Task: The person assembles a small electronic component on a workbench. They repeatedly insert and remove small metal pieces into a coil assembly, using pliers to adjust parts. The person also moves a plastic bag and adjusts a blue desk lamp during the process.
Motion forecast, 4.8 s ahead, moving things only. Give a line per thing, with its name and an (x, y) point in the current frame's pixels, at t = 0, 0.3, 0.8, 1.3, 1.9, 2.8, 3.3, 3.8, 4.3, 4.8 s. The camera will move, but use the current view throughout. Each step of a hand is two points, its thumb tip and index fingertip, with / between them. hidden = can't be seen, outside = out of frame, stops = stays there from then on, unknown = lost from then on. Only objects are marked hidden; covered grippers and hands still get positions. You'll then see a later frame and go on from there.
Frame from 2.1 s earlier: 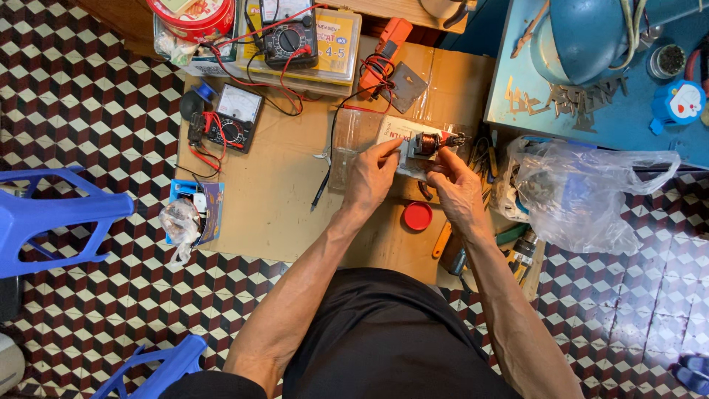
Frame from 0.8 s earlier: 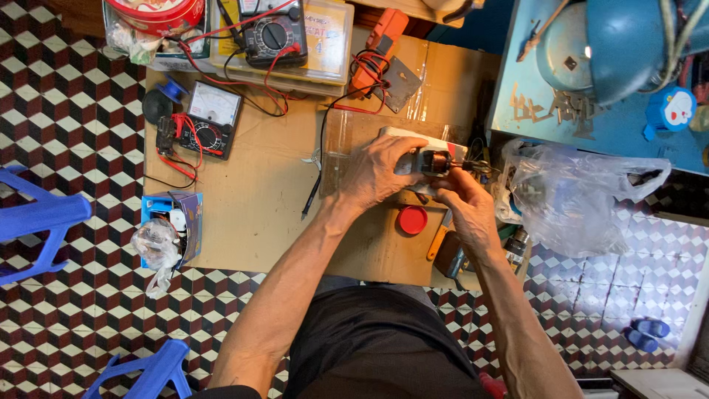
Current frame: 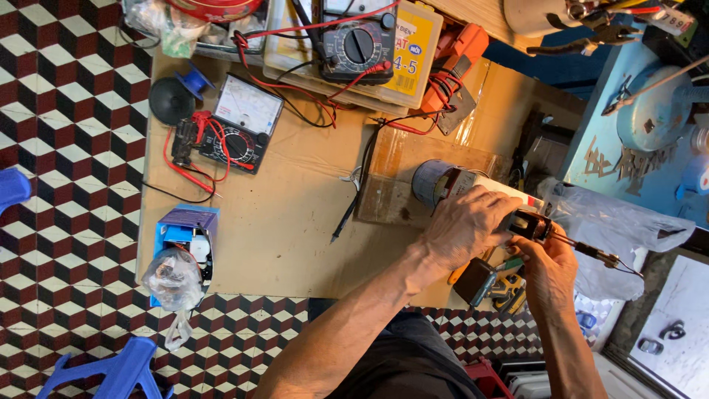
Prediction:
thin metal lamination piece: hidden hidden hidden (644, 189) (668, 198) (564, 275) (558, 278) (567, 288) (540, 284) (527, 278)
left hand: (513, 243)/(521, 200) (511, 242)/(515, 204) (501, 252)/(515, 196) (500, 294)/(475, 250) (559, 316)/(563, 280) (582, 294)/(581, 281) (572, 292)/(569, 280) (572, 303)/(576, 292) (534, 284)/(531, 270) (521, 276)/(512, 257)
right hand: (521, 240)/(526, 224) (514, 240)/(521, 219) (599, 229)/(593, 217) (640, 183)/(651, 180) (673, 195)/(670, 193) (554, 274)/(539, 265) (554, 278)/(537, 267) (572, 280)/(556, 271) (554, 293)/(545, 281) (546, 290)/(534, 275)

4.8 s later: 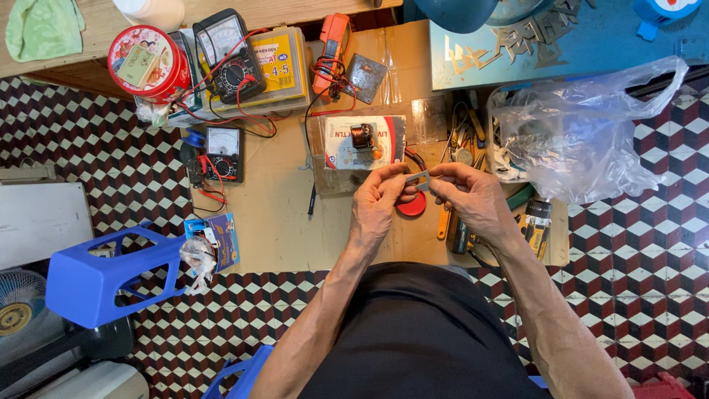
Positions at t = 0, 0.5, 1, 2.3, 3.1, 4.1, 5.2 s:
thin metal lamination piece: (418, 178) (400, 145) (387, 131) (377, 139) hidden hidden hidden
left hand: (399, 176)/(403, 166) (360, 164)/(332, 120) (355, 157)/(352, 120) (357, 159)/(355, 121) (360, 157)/(360, 122) (365, 150)/(357, 114) (365, 172)/(316, 129)
right hand: (435, 182)/(431, 175) (407, 137)/(406, 133) (389, 136)/(388, 133) (384, 139)/(378, 137) (386, 153)/(385, 133) (493, 52)/(508, 34) outside

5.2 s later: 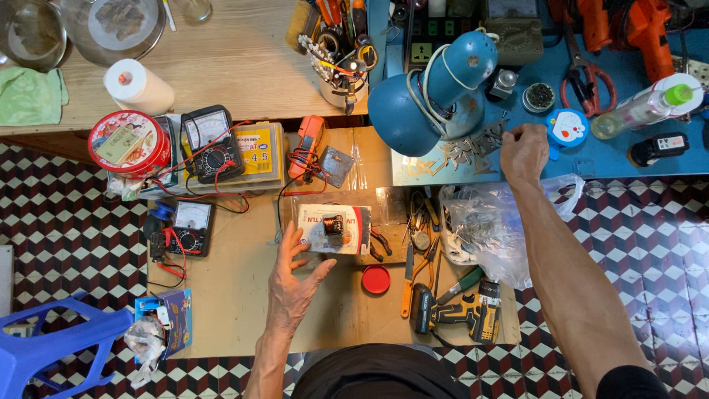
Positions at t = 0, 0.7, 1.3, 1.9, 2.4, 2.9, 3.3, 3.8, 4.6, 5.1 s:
thin metal lamination piece: hidden (504, 142) (417, 215) (403, 226) (414, 245) (408, 222) (407, 220) hidden hidden hidden
thin metal lamination piece: hidden hidden hidden hidden hidden hidden (441, 175) (425, 209) (434, 222) (363, 260)
left hand: (333, 264)/(290, 222) (346, 288)/(336, 265) (422, 232)/(413, 206) (401, 227)/(407, 218) (406, 237)/(409, 238) (402, 232)/(405, 226) (404, 230)/(406, 228) (407, 235)/(407, 237) (413, 204)/(413, 192) (347, 263)/(361, 255)
right hand: (502, 123)/(511, 125) (510, 149)/(514, 137) (426, 234)/(430, 231) (425, 213)/(427, 208) (430, 177)/(436, 172) (431, 186)/(434, 182) (450, 185)/(450, 183) (434, 225)/(438, 222) (446, 236)/(447, 236) (377, 267)/(377, 269)

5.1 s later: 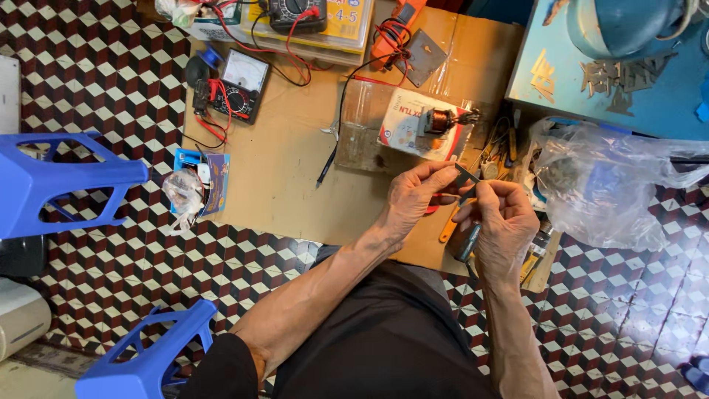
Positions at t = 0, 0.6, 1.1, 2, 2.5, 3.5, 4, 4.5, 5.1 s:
copper coil assembly: (440, 121) (440, 121) (440, 121) (440, 121) (443, 122) (441, 126) (430, 132) stops
thin metal lamination piece: (466, 174) (399, 188) (409, 182) (468, 136) hidden hidden hidden hidden hidden
left hand: (447, 172)/(459, 168) (383, 180)/(392, 176) (385, 184)/(394, 182) (385, 115)/(388, 117) (411, 112)/(414, 114) (424, 155)/(424, 99) (425, 148)/(432, 109) stops
right hand: (486, 185)/(481, 187) (417, 197)/(414, 193) (430, 183)/(426, 177) (457, 151)/(473, 133) (443, 156)/(467, 121) (443, 158)/(462, 124) (582, 148)/(592, 133) (634, 83)/(664, 76) outside/(697, 76)

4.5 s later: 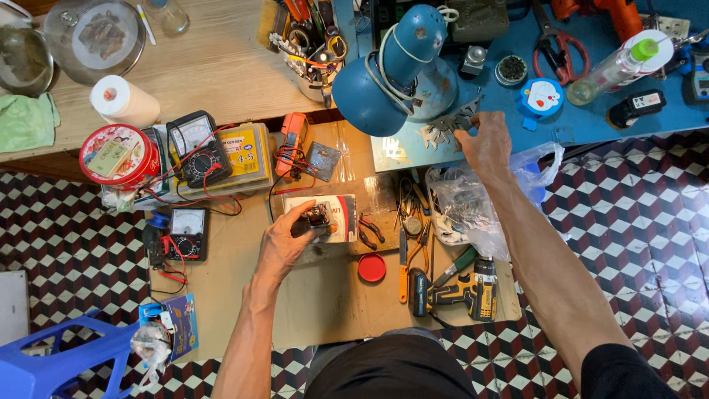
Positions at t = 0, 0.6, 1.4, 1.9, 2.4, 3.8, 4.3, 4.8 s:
thin metal lamination piece: hidden (487, 110) (395, 189) (358, 208) (336, 213) (329, 218) hidden hidden
right hand: (453, 126)/(471, 114) (488, 109)/(484, 109) (411, 188)/(407, 185) (368, 206)/(368, 203) (341, 217)/(341, 214) (336, 222)/(335, 217) (336, 233)/(333, 220) (394, 191)/(395, 181)

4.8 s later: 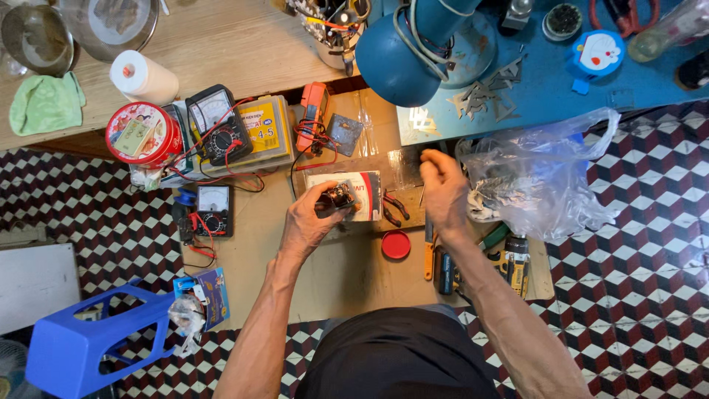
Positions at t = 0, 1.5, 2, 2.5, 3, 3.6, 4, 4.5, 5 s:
thin metal lamination piece: hidden (435, 193) (403, 230) (404, 231) (403, 233) (350, 234) (325, 218) (306, 216) hidden
thin metal lamination piece: hidden (441, 192) (406, 230) (406, 231) (408, 229) (399, 227) (385, 228) (393, 228) (392, 226)
left hand: (349, 210)/(335, 183) (415, 220)/(403, 199) (399, 240)/(399, 227) (403, 243)/(401, 231) (393, 236)/(399, 233) (337, 243)/(348, 237) (315, 228)/(327, 220) (291, 225)/(300, 215) (298, 222)/(302, 212)
right hand: (426, 163)/(426, 152) (456, 196)/(459, 189) (412, 234)/(409, 222) (413, 236)/(410, 225) (415, 235)/(411, 228) (412, 228)/(407, 224) (396, 229)/(393, 226) (403, 229)/(400, 226) (404, 228)/(399, 225)

